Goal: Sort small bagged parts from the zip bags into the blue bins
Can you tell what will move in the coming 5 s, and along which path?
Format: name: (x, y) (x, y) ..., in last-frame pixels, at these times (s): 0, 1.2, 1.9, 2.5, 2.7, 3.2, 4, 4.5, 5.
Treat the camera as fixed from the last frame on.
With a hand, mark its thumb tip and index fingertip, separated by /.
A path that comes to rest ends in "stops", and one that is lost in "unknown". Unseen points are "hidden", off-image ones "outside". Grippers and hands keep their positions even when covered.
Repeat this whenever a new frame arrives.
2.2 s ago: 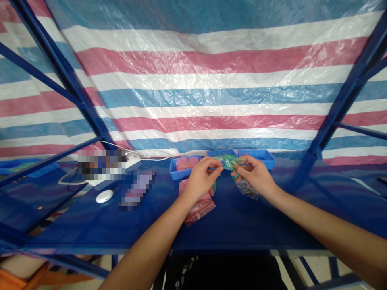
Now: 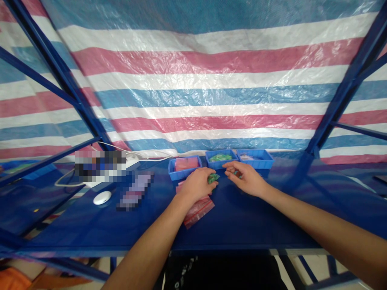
small green zip bag: (213, 178) (224, 171) (225, 171) (219, 165) (220, 163) (227, 167) (225, 168) (228, 165) (224, 168)
left hand: (217, 183)/(218, 173) (224, 174)/(223, 166) (227, 175)/(223, 163) (223, 170)/(225, 164) (220, 168)/(223, 163) (223, 172)/(222, 167) (225, 174)/(225, 163) (231, 177)/(231, 169) (225, 173)/(228, 167)
right hand: (228, 173)/(222, 168) (226, 176)/(228, 171) (226, 176)/(228, 171) (226, 180)/(222, 170) (228, 173)/(227, 163) (229, 170)/(233, 167) (228, 176)/(227, 170) (231, 170)/(233, 167) (228, 174)/(228, 164)

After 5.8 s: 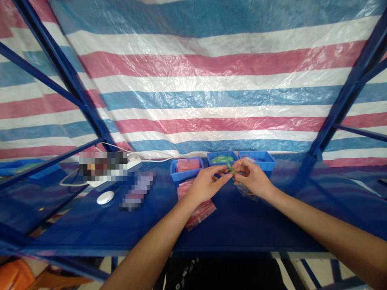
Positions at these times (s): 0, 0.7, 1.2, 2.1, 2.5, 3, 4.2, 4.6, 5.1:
small green zip bag: (230, 169) (226, 170) (230, 168) (223, 168) (225, 160) stops
left hand: (232, 176)/(232, 170) (228, 177)/(226, 166) (228, 174)/(227, 170) (225, 172)/(222, 165) (221, 170)/(219, 158) (224, 180)/(222, 175) (217, 178)/(220, 176) (218, 179)/(220, 178) (220, 179)/(221, 178)
right hand: (232, 175)/(235, 170) (230, 176)/(228, 168) (233, 168)/(237, 168) (232, 173)/(226, 172) (234, 169)/(230, 162) (232, 170)/(229, 156) (222, 209)/(214, 198) (218, 217)/(209, 214) (220, 208)/(216, 212)

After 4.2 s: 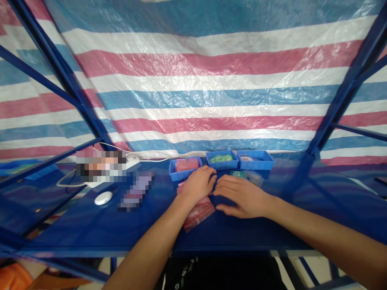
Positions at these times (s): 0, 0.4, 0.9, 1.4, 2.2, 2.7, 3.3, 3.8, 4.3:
pink zip bag of metal parts: (199, 214) (199, 214) (200, 214) (225, 181) (226, 179) (225, 174) (222, 175) (222, 177) (226, 176)
left hand: (216, 177)/(219, 175) (217, 179)/(219, 177) (219, 178)/(219, 178) (224, 169)/(225, 169) (225, 173)/(226, 171) (224, 172)/(223, 171) (224, 171)/(223, 171) (221, 170)/(221, 171) (222, 173)/(221, 176)
right hand: (221, 208)/(213, 198) (217, 216)/(208, 214) (219, 208)/(214, 211) (234, 169)/(235, 168) (231, 171)/(230, 166) (231, 171)/(233, 172) (231, 170)/(231, 172) (231, 170)/(230, 170) (230, 170)/(232, 174)

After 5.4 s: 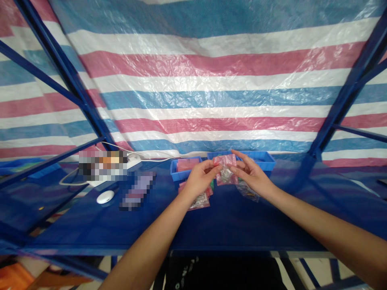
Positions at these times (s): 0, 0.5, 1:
left hand: (224, 168)/(222, 170) (226, 171)/(218, 162) (224, 170)/(226, 167)
right hand: (233, 170)/(230, 153) (233, 169)/(228, 169) (232, 170)/(229, 158)

